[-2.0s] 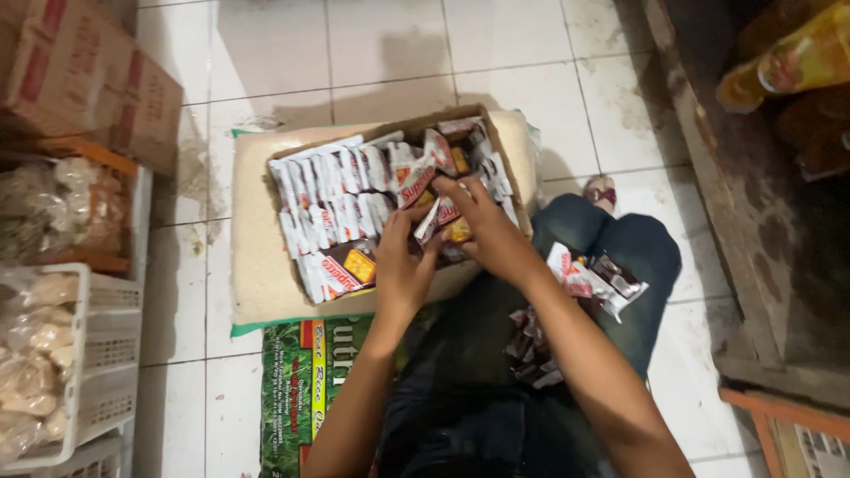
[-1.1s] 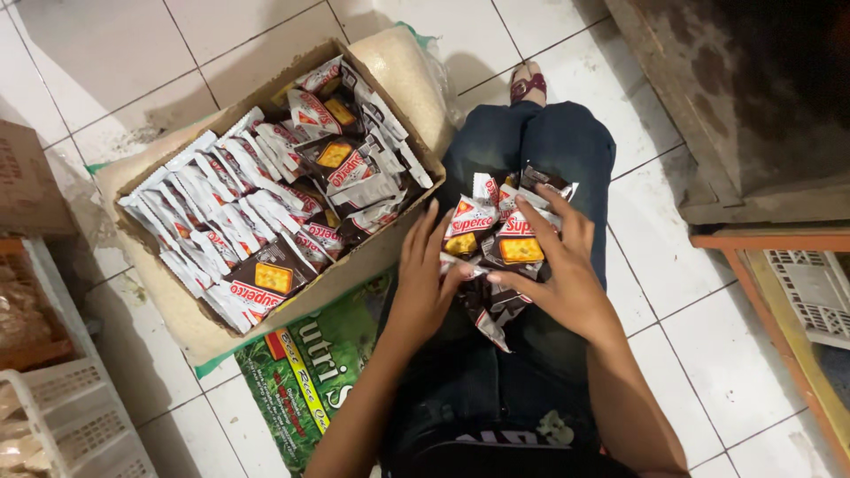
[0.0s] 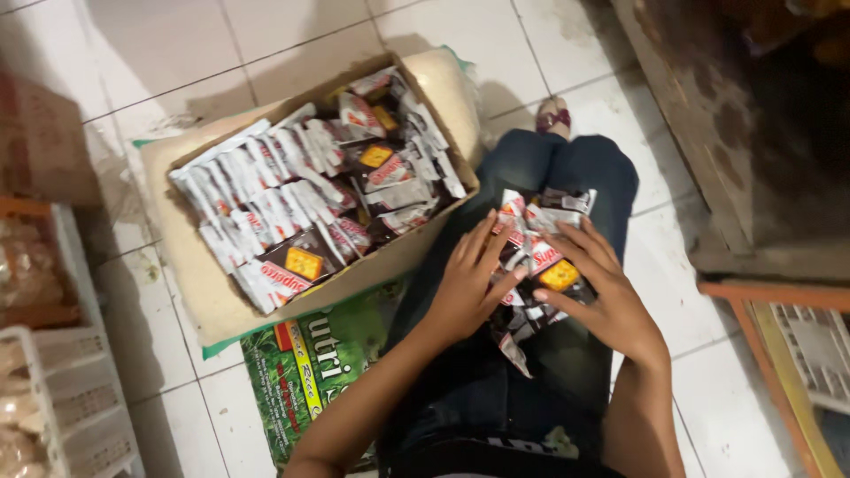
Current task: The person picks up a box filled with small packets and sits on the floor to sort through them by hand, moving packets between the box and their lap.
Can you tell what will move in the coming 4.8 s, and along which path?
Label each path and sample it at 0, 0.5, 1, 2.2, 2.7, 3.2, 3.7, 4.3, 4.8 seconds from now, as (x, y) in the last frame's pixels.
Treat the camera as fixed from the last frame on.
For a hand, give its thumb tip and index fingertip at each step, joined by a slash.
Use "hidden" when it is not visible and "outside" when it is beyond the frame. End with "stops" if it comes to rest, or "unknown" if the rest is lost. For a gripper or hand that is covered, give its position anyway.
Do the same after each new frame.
cardboard box of snack packets: (325, 186) (325, 186) (325, 186) (325, 186) (324, 188) (299, 177) (299, 171) (309, 183) (322, 194)
Superco biscuit packet: (295, 267) (295, 267) (295, 267) (353, 245) (466, 174) (456, 181) (481, 166) (493, 156) (391, 170)
left hand: (521, 275)/(508, 224) (508, 268)/(499, 219) (526, 244)/(520, 193) (356, 251)/(338, 223) (393, 231)/(386, 226) (299, 215)/(292, 232) (435, 193)/(409, 173) (414, 280)/(408, 240) (291, 236)/(243, 212)
right hand: (539, 299)/(546, 242) (532, 267)/(545, 218) (532, 268)/(555, 217) (377, 263)/(337, 215) (466, 187)/(467, 155) (450, 196)/(454, 173) (476, 182)/(485, 152) (479, 171)/(490, 150) (382, 177)/(381, 149)

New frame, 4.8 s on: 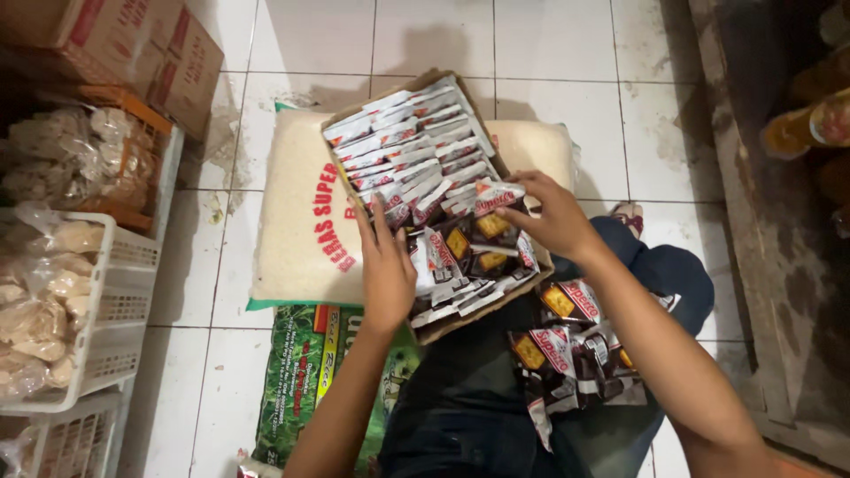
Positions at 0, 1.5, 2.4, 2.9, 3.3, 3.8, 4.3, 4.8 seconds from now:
cardboard box of snack packets: (438, 206) (448, 181) stops
bunch of Superco packets: hidden hidden (503, 247) (502, 231) (558, 199) (567, 207) (532, 243) (527, 238)
left hand: (400, 230)/(374, 195) (410, 211)/(403, 178) (478, 272)/(472, 235) (444, 237)/(440, 213) (469, 232)/(464, 210) (489, 241)/(484, 226) (499, 231)/(495, 227) (522, 265)/(511, 220)
right hand: (498, 211)/(502, 188) (490, 230)/(492, 183) (503, 274)/(498, 229) (514, 246)/(514, 217) (555, 207)/(569, 177) (562, 220)/(573, 183) (535, 265)/(527, 194) (531, 263)/(531, 211)

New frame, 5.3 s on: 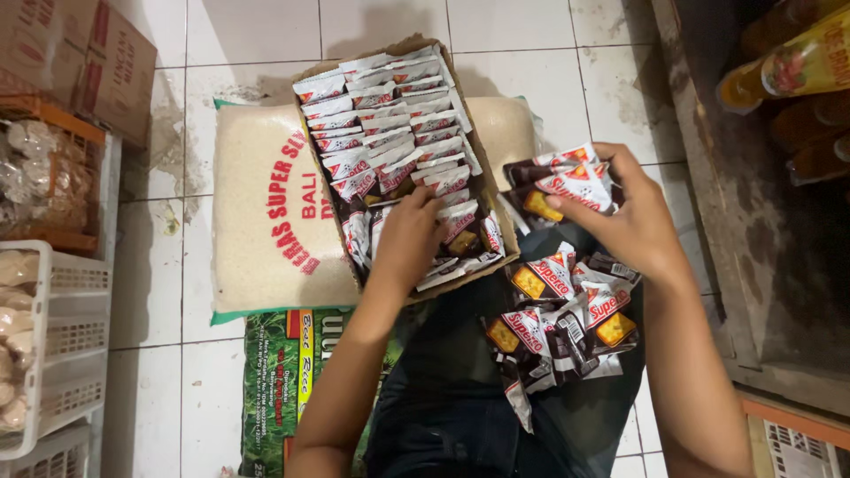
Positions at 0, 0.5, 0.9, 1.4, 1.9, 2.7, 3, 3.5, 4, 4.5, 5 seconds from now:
bunch of Superco packets: (558, 189) (540, 202) (531, 203) (467, 223) (460, 225) (465, 218) (466, 222) (466, 222) (467, 221) (460, 220) (460, 220)
left hand: (450, 226)/(443, 200) (467, 235)/(453, 204) (461, 216)/(456, 185) (442, 217)/(439, 192) (423, 215)/(420, 185) (439, 214)/(419, 182) (447, 211)/(424, 180) (419, 232)/(416, 169) (424, 247)/(446, 209) (429, 243)/(442, 209) (444, 237)/(449, 217)
right hand: (552, 203)/(578, 155) (533, 223)/(556, 169) (527, 224)/(544, 170) (470, 248)/(462, 208) (473, 250)/(464, 171) (474, 252)/(477, 160) (471, 253)/(476, 162) (475, 251)/(471, 165) (478, 234)/(472, 213) (476, 229)/(456, 219) (471, 262)/(463, 225)

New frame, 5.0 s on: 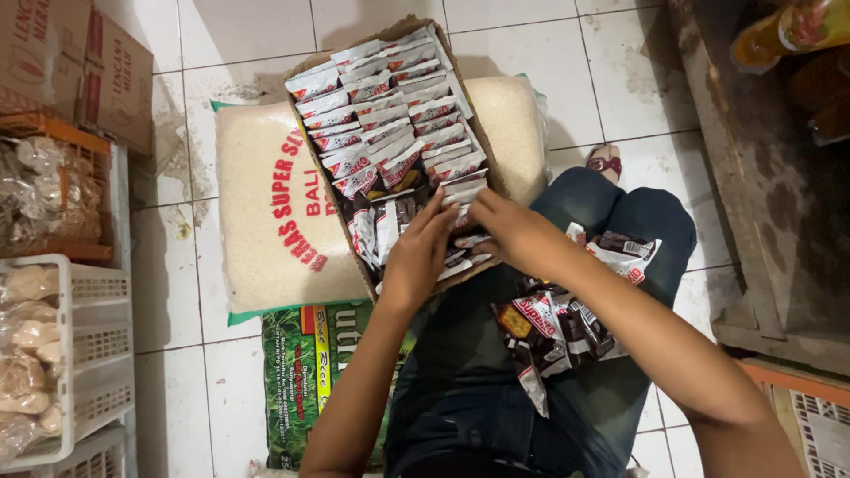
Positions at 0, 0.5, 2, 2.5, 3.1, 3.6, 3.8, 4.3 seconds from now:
left hand: (450, 227)/(454, 206) (447, 227)/(450, 211) (392, 224)/(381, 201) (391, 228)/(385, 202) (402, 218)/(394, 188) (569, 286)/(594, 244) (567, 277)/(559, 232) (578, 281)/(578, 255)
right hand: (479, 250)/(469, 213) (482, 230)/(464, 202) (434, 210)/(430, 181) (420, 176)/(421, 119) (621, 269)/(608, 225) (620, 304)/(664, 271) (620, 306)/(642, 277) (638, 307)/(652, 284)

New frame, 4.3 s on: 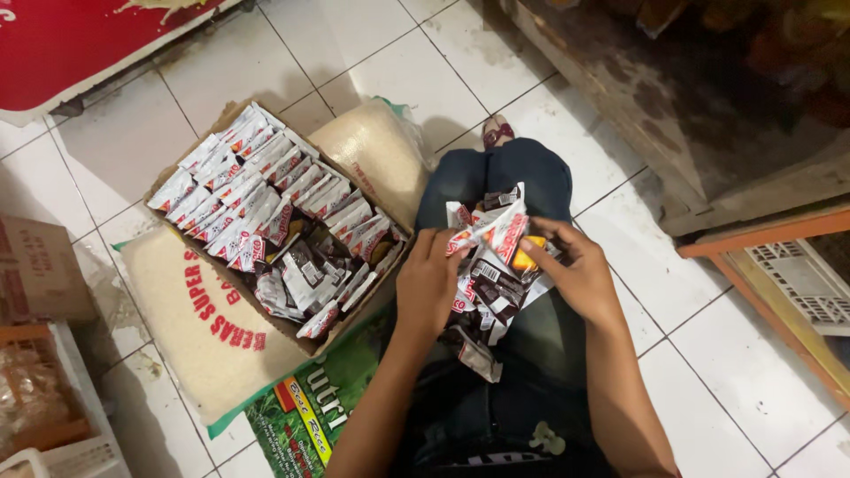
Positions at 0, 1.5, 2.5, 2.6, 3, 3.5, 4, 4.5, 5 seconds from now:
stack of Superco packets: (499, 239) (487, 234) (485, 243) (480, 247) (437, 246) (345, 193) (364, 208) (380, 213) (302, 224)
left hand: (463, 251)/(453, 229) (456, 241)/(456, 224) (484, 253)/(476, 229) (477, 255)/(468, 226) (411, 271)/(407, 231) (257, 243)/(242, 232) (312, 258)/(319, 240) (329, 269)/(332, 255) (324, 290)/(307, 279)
right hand: (525, 248)/(530, 222) (505, 252)/(510, 239) (507, 261)/(509, 235) (501, 268)/(504, 235) (443, 266)/(427, 226) (356, 207)/(342, 181) (373, 225)/(363, 197) (388, 231)/(377, 204) (314, 240)/(291, 214)

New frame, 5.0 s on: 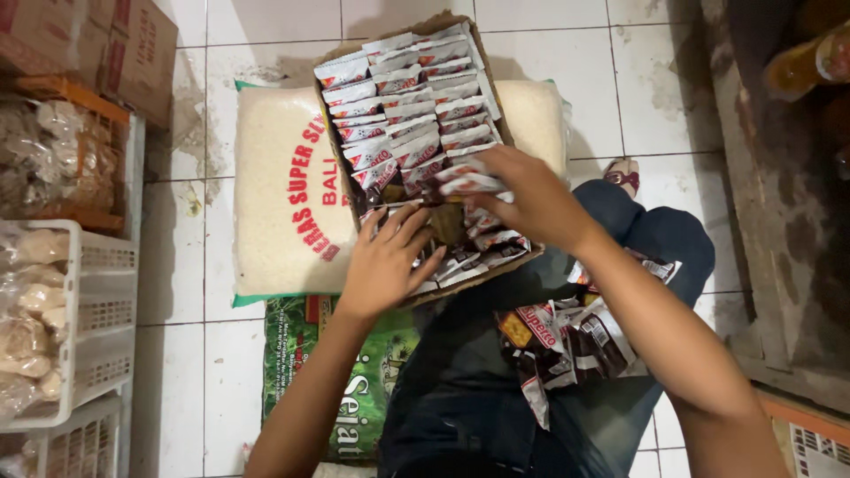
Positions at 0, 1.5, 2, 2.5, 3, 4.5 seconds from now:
stack of Superco packets: (470, 183) (420, 166) (420, 168) (423, 173) (427, 172) hidden
left hand: (440, 252)/(428, 231) (439, 245)/(429, 226) (443, 243)/(434, 226) (392, 206)/(382, 163) (399, 167)/(402, 140) (411, 226)/(406, 188)
right hand: (471, 205)/(466, 168) (429, 192)/(408, 177) (437, 174)/(403, 139) (452, 194)/(438, 147) (448, 193)/(441, 156) (480, 226)/(502, 195)

